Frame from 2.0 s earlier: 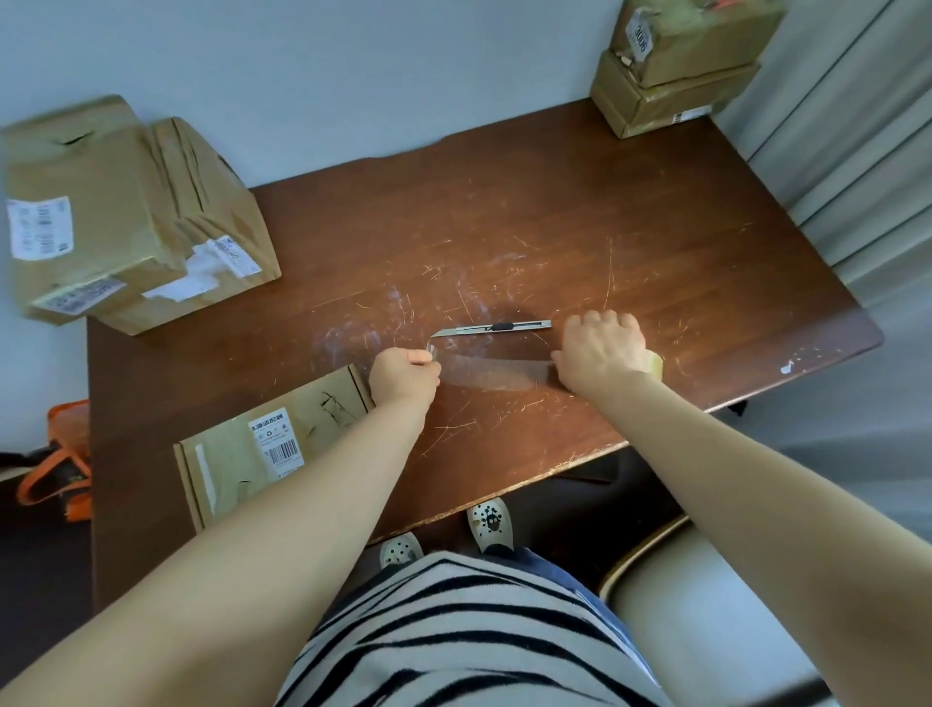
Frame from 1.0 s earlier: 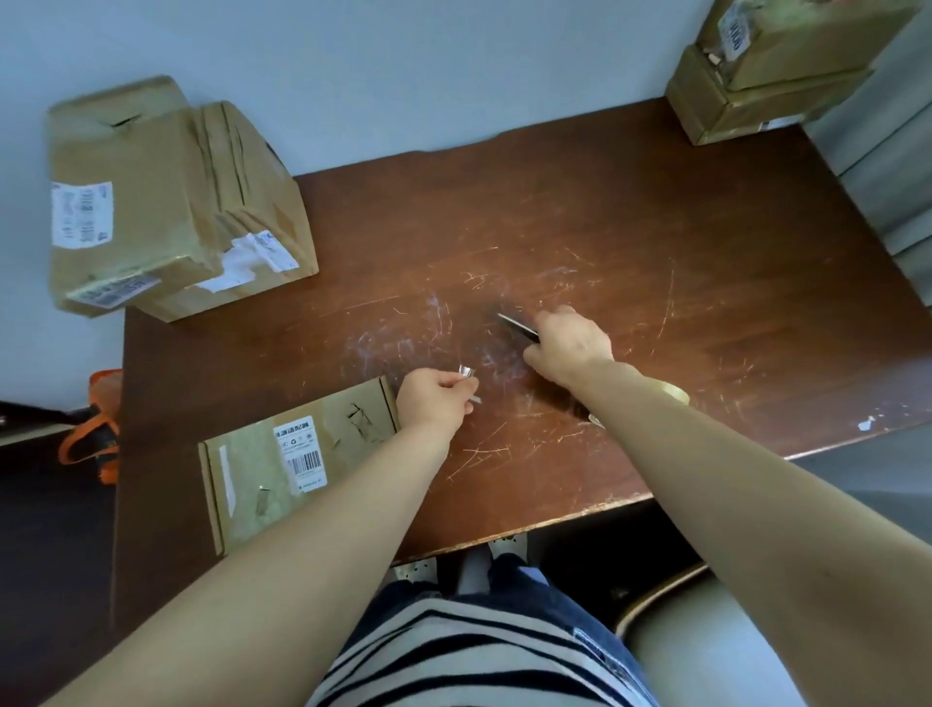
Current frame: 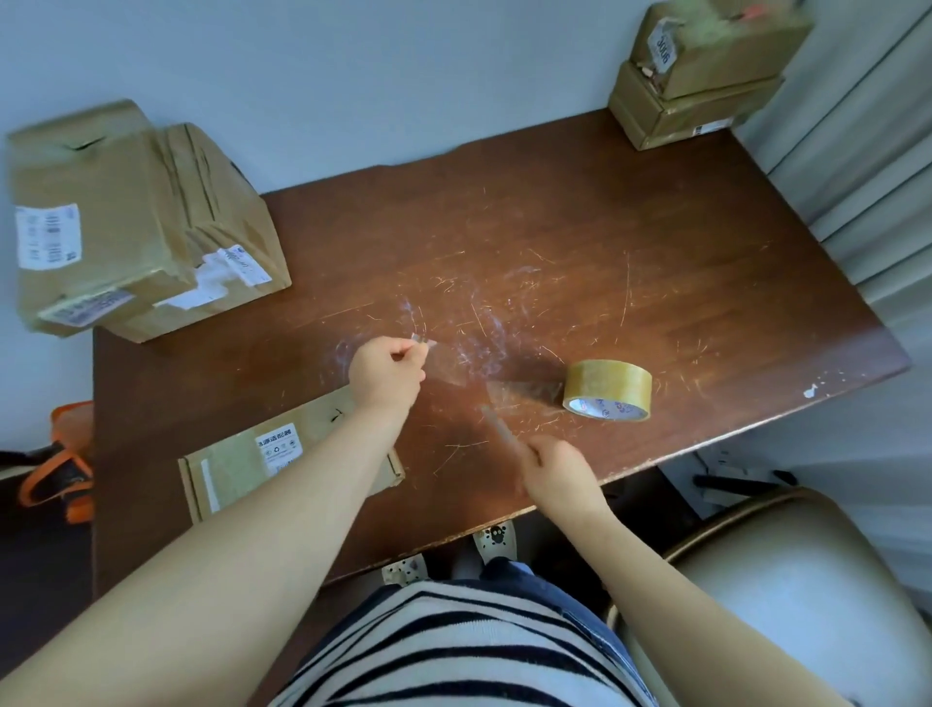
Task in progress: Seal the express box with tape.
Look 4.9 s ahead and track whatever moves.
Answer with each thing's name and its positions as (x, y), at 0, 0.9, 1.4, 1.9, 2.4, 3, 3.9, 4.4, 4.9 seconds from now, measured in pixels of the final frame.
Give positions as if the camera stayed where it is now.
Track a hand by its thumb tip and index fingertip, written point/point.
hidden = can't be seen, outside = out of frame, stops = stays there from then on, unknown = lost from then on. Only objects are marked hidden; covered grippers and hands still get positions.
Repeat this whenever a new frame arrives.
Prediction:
flat cardboard box with barcode label: (288, 461) (288, 461) (288, 461) (288, 461) (288, 461) (288, 461) (288, 461) (284, 483) (285, 484)
silver utility knife: (515, 445) (484, 319) stops
left hand: (417, 342)/(419, 343) (314, 393)/(309, 388) (322, 404)/(323, 402) (328, 410)/(330, 408) (332, 405)/(306, 383) (359, 429)/(339, 376) (414, 463)/(321, 392) (401, 466)/(329, 393) (407, 476)/(316, 384)
right hand: (521, 443)/(515, 469) (351, 402)/(362, 403) (346, 434)/(367, 411) (352, 438)/(383, 402) (356, 443)/(390, 421) (352, 386)/(356, 370) (360, 399)/(351, 368) stops

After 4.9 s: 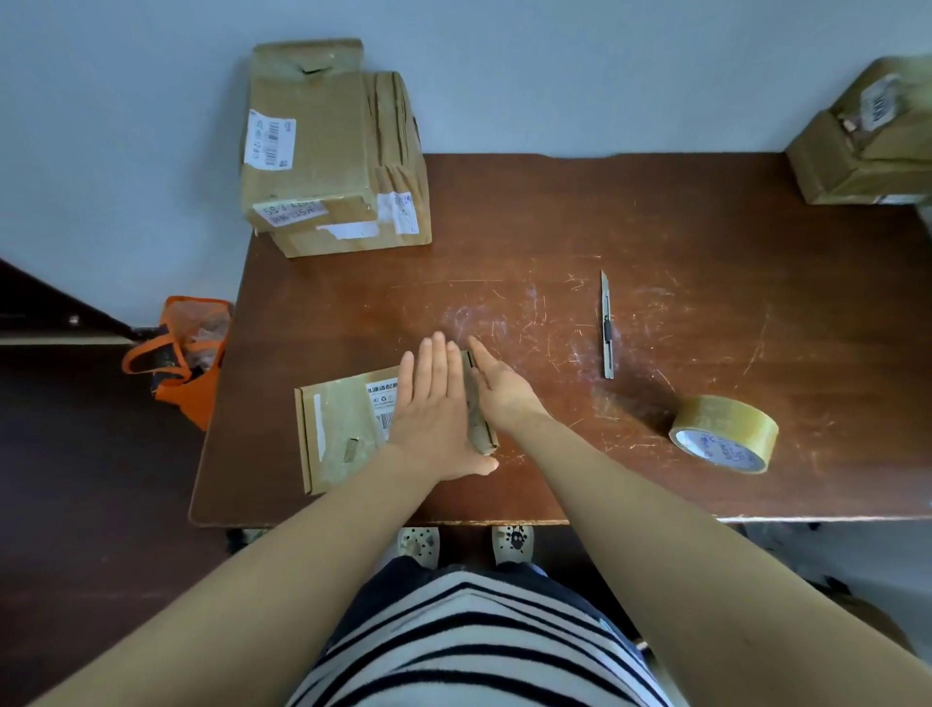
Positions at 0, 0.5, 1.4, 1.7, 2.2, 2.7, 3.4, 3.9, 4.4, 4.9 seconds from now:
roll of packing tape: (724, 433) (724, 433) (727, 438) (733, 439) (711, 438) (761, 465) (790, 449) (756, 417) (729, 406) (729, 406)
left hand: (499, 451)/(446, 338) (498, 440)/(451, 358) (593, 405)/(596, 375) (572, 422)/(570, 404) (612, 406)/(605, 450) (595, 374)/(589, 376) (558, 325)/(536, 321) (557, 346)/(529, 333) (545, 374)/(523, 363) (560, 376)/(525, 366)
right hand: (474, 370)/(470, 336) (473, 368)/(467, 338) (676, 412)/(685, 412) (685, 431)/(709, 434) (691, 424)/(681, 434) (674, 402)/(697, 426) (716, 389)/(728, 391) (707, 385)/(721, 375) (585, 445)/(610, 398) (611, 333)/(620, 312)

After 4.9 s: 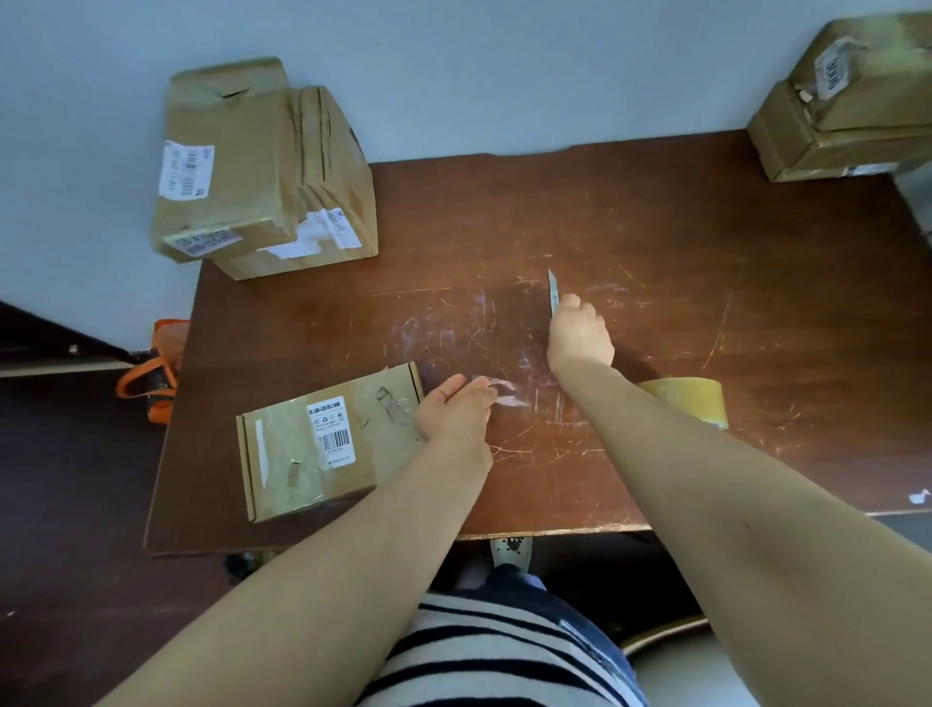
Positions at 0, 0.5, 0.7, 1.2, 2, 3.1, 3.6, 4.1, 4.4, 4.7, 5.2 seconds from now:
silver utility knife: (556, 315) (588, 402) (574, 431) (556, 464) (565, 341) stops
left hand: (498, 386)/(468, 376) (494, 384)/(471, 378) (496, 384)/(473, 379) (502, 381)/(477, 370) (406, 347)/(378, 315) (241, 495)/(245, 429) (210, 478)/(253, 440) (274, 476)/(304, 417) (272, 485)/(298, 422) (303, 482)/(308, 435) (337, 495)/(318, 428)
right hand: (560, 336)/(569, 312) (588, 383)/(557, 401) (578, 438)/(567, 451) (562, 462)/(565, 475) (438, 377)/(447, 378) (308, 465)/(312, 465) (282, 494)/(292, 492) (282, 499)/(291, 497) (283, 502)/(318, 499) (291, 513)/(322, 504) (359, 434)/(343, 418)

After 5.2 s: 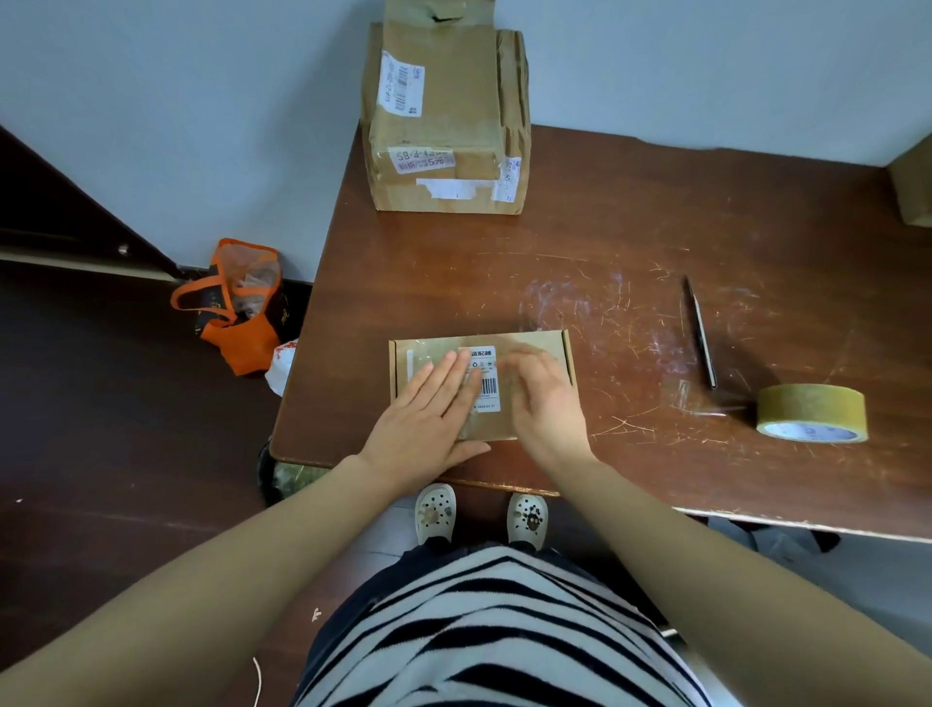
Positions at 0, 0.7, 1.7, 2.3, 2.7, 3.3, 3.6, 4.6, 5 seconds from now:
roll of packing tape: (811, 413) (811, 413) (811, 413) (811, 413) (811, 413) (811, 413) (811, 413) (829, 427) (848, 452)
left hand: (487, 433)/(464, 368) (463, 440)/(461, 383) (471, 436)/(439, 370) (478, 440)/(460, 375) (470, 440)/(451, 375) (517, 447)/(487, 367) (591, 428)/(550, 337) (656, 360)/(632, 322) (703, 390)/(714, 433)
right hand: (520, 379)/(500, 362) (502, 389)/(501, 339) (498, 373)/(499, 329) (527, 347)/(525, 319) (525, 348)/(526, 318) (567, 333)/(562, 299) (723, 317)/(722, 313) (799, 412)/(797, 412) (766, 387)/(800, 398)

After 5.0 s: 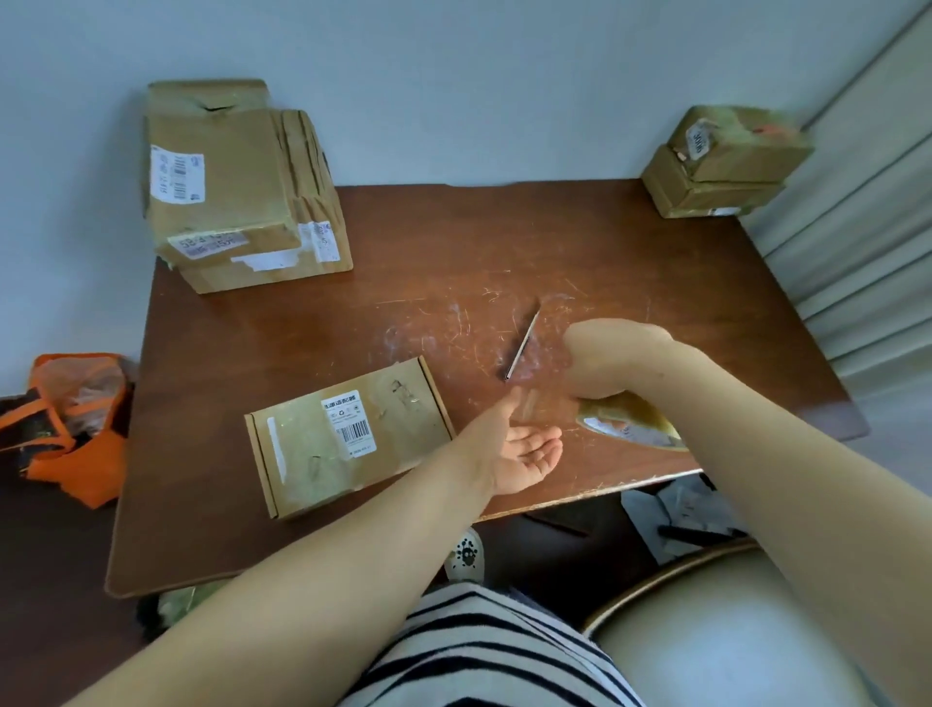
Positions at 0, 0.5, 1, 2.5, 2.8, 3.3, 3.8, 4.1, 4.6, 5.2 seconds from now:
flat cardboard box with barcode label: (349, 434) (349, 434) (349, 434) (349, 434) (349, 434) (349, 434) (358, 429) (343, 432) (327, 387) (322, 381)
roll of packing tape: (629, 415) (508, 480) (455, 498) (447, 506) (447, 508) (448, 502) (452, 497) (441, 429) (429, 421) (415, 410)
left hand: (529, 392)/(552, 426) (414, 336)/(418, 338) (388, 347)/(388, 357) (447, 396)/(424, 347) (439, 414)/(421, 363) (438, 409)/(400, 348) (384, 495)/(394, 376) (375, 447)/(383, 380) (373, 374)/(351, 345) (418, 333)/(407, 278)
right hand: (564, 378)/(583, 382) (465, 423)/(460, 425) (437, 450)/(426, 446) (425, 453)/(425, 457) (424, 452)/(442, 457) (414, 447)/(439, 453) (435, 460)/(454, 418) (423, 386)/(426, 341) (408, 357)/(396, 371) (398, 365)/(391, 367)

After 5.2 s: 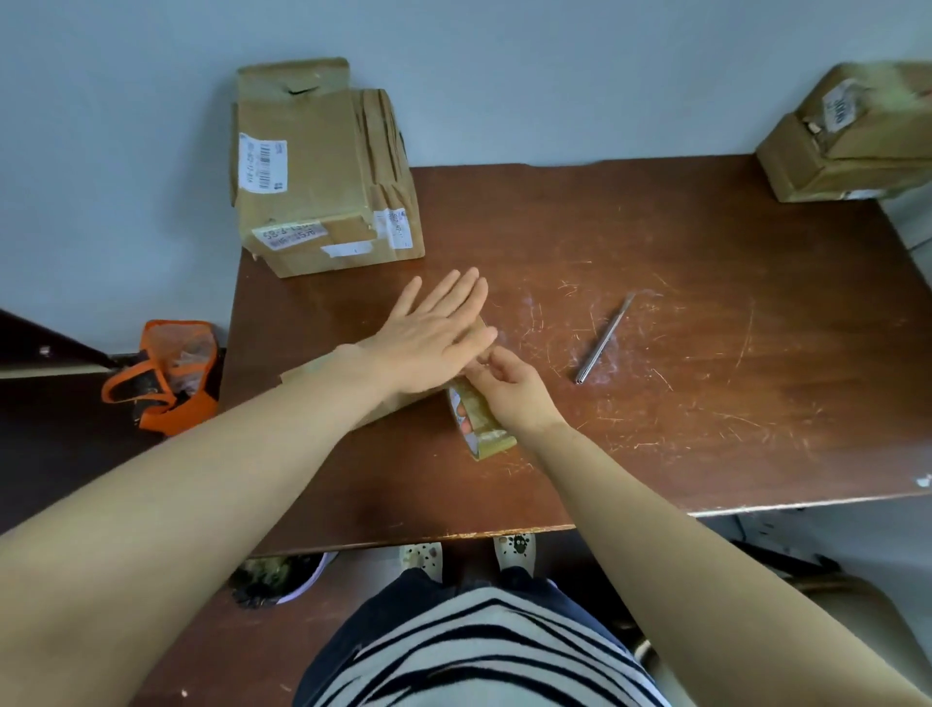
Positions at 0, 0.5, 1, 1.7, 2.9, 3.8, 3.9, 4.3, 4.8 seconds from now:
flat cardboard box with barcode label: (390, 379) (391, 416) (401, 414) (409, 418) (386, 418) (403, 400) (399, 397) (400, 429) (396, 421)
roll of packing tape: (484, 415) (483, 402) (511, 446) (522, 480) (488, 387) (481, 417) (486, 419) (443, 377) (528, 483)
left hand: (490, 335)/(481, 274) (424, 359)/(424, 320) (446, 464)/(406, 338) (502, 353)/(470, 299) (442, 425)/(430, 337) (425, 383)/(471, 307) (428, 379)/(455, 303) (424, 419)/(384, 330) (444, 464)/(385, 347)
right hand: (468, 367)/(460, 368) (462, 364)/(458, 327) (487, 402)/(479, 379) (497, 434)/(489, 444) (448, 336)/(447, 326) (451, 369)/(459, 378) (456, 371)/(457, 374) (425, 352)/(424, 318) (492, 444)/(477, 433)

